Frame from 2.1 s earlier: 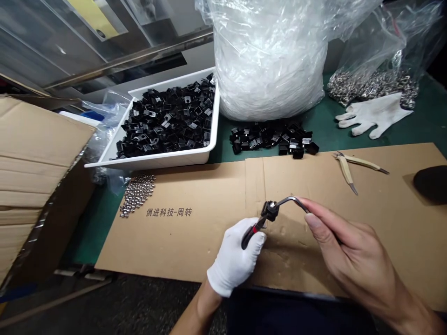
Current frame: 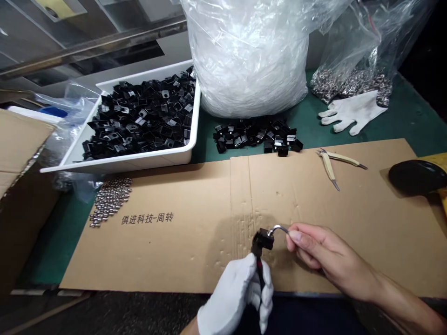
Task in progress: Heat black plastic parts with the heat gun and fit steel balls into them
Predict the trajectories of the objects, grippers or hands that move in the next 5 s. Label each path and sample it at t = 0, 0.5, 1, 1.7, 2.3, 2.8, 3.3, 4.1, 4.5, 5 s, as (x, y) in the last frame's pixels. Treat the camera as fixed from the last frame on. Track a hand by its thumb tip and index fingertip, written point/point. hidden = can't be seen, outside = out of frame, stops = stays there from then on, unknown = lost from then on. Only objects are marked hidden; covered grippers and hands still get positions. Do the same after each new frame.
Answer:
red and black handled pliers: (258, 262) (255, 254) (255, 252) (258, 253) (255, 256) (193, 257) (131, 268) (135, 266) (132, 266) (108, 243)
metal hex key: (284, 230) (275, 223) (272, 222) (270, 221) (283, 224) (234, 225) (117, 221) (106, 222) (94, 222) (167, 212)
black plastic part: (265, 239) (258, 232) (256, 229) (258, 225) (274, 237) (190, 231) (120, 253) (127, 249) (123, 250) (98, 220)
small steel ball insert: (270, 233) (262, 227) (260, 224) (260, 218) (269, 227) (228, 216) (129, 217) (118, 216) hidden hidden
left hand: (254, 253)/(270, 284) (250, 246)/(266, 275) (249, 244)/(266, 270) (251, 244)/(271, 267) (261, 253)/(268, 279) (178, 258)/(211, 258) (116, 277)/(149, 260) (119, 277)/(152, 258) (118, 276)/(150, 258) (107, 235)/(133, 229)
right hand: (294, 230)/(290, 253) (281, 225)/(279, 246) (281, 227)/(278, 243) (277, 223)/(275, 242) (289, 223)/(289, 245) (239, 216)/(241, 223) (136, 210)/(142, 215) (119, 221)/(128, 213) (109, 220)/(120, 211) (183, 214)/(191, 210)

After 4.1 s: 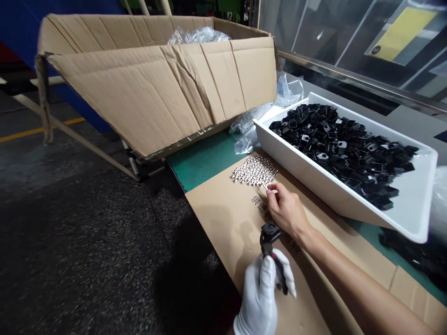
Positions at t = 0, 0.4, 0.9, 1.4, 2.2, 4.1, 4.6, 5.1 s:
red and black handled pliers: (273, 258) (274, 257) (284, 222) (338, 161) (381, 235) outside (430, 334) (414, 310)
metal hex key: (270, 191) (273, 187) (355, 262) outside outside outside stops
black plastic part: (271, 232) (272, 231) (290, 196) hidden hidden hidden hidden hidden
black plastic part: hidden hidden hidden hidden hidden outside outside (442, 304)
left hand: (265, 255)/(286, 267) (267, 255)/(289, 268) (301, 222)/(298, 228) (330, 178)/(318, 166) (374, 248)/(366, 228) outside outside (439, 329)/(405, 308)
right hand: (263, 193)/(267, 191) (266, 188)/(269, 186) (366, 280)/(351, 271) outside/(396, 334) outside unknown

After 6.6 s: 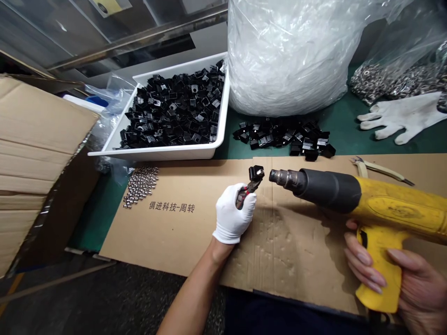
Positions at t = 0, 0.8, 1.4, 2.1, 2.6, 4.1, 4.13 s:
left hand: (253, 194)/(248, 189) (254, 194)/(248, 190) (254, 194)/(248, 190) (255, 194)/(248, 190) (255, 194)/(248, 190) (248, 198)/(249, 197) (247, 199)/(249, 199)

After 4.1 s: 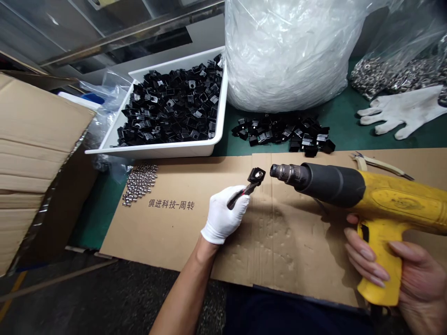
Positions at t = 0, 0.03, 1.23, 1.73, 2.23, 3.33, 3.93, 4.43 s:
yellow heat gun: (383, 197) (381, 197) (370, 199) (370, 197) (369, 196) (372, 196) (379, 197) (381, 198)
left hand: (247, 195)/(248, 194) (246, 195)/(247, 195) (240, 198)/(242, 209) (241, 199)/(245, 207) (238, 199)/(237, 213) (240, 200)/(239, 211) (246, 200)/(247, 209) (248, 199)/(250, 204)

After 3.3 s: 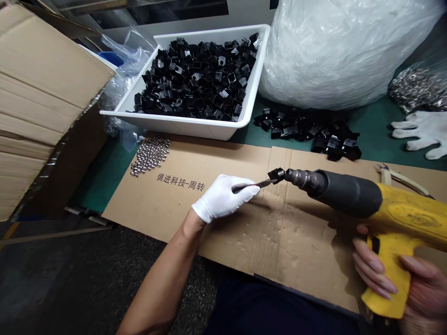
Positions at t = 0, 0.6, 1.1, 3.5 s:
red and black handled pliers: (253, 185) (260, 186) (261, 185) (242, 207)
yellow heat gun: (395, 208) (405, 210) (408, 211) hidden
black plastic part: (277, 175) (281, 173) (281, 171) (263, 201)
left hand: (258, 188)/(253, 199) (265, 190)/(261, 199) (267, 188)/(265, 195) (245, 205)/(236, 225)

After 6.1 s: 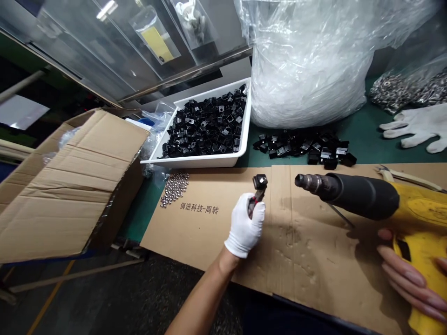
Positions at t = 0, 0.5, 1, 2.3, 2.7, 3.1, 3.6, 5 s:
red and black handled pliers: (255, 200) (261, 195) (263, 196) (263, 194) (267, 194) (266, 190) (272, 183) (274, 220)
metal hex key: (340, 215) (340, 215) (340, 215) (340, 215) (340, 215) (340, 215) (340, 215) (315, 192)
yellow heat gun: hidden (417, 212) (414, 212) (411, 211) (414, 211) (413, 212) outside outside
black plastic part: (260, 181) (269, 186) (273, 189) (275, 189) (279, 187) (266, 177) (268, 159) (280, 198)
left hand: (261, 202)/(258, 206) (271, 189)/(265, 196) (275, 188)/(268, 195) (271, 188)/(266, 196) (275, 187)/(270, 194) (272, 184)/(266, 193) (287, 190)/(268, 179) (269, 215)/(286, 226)

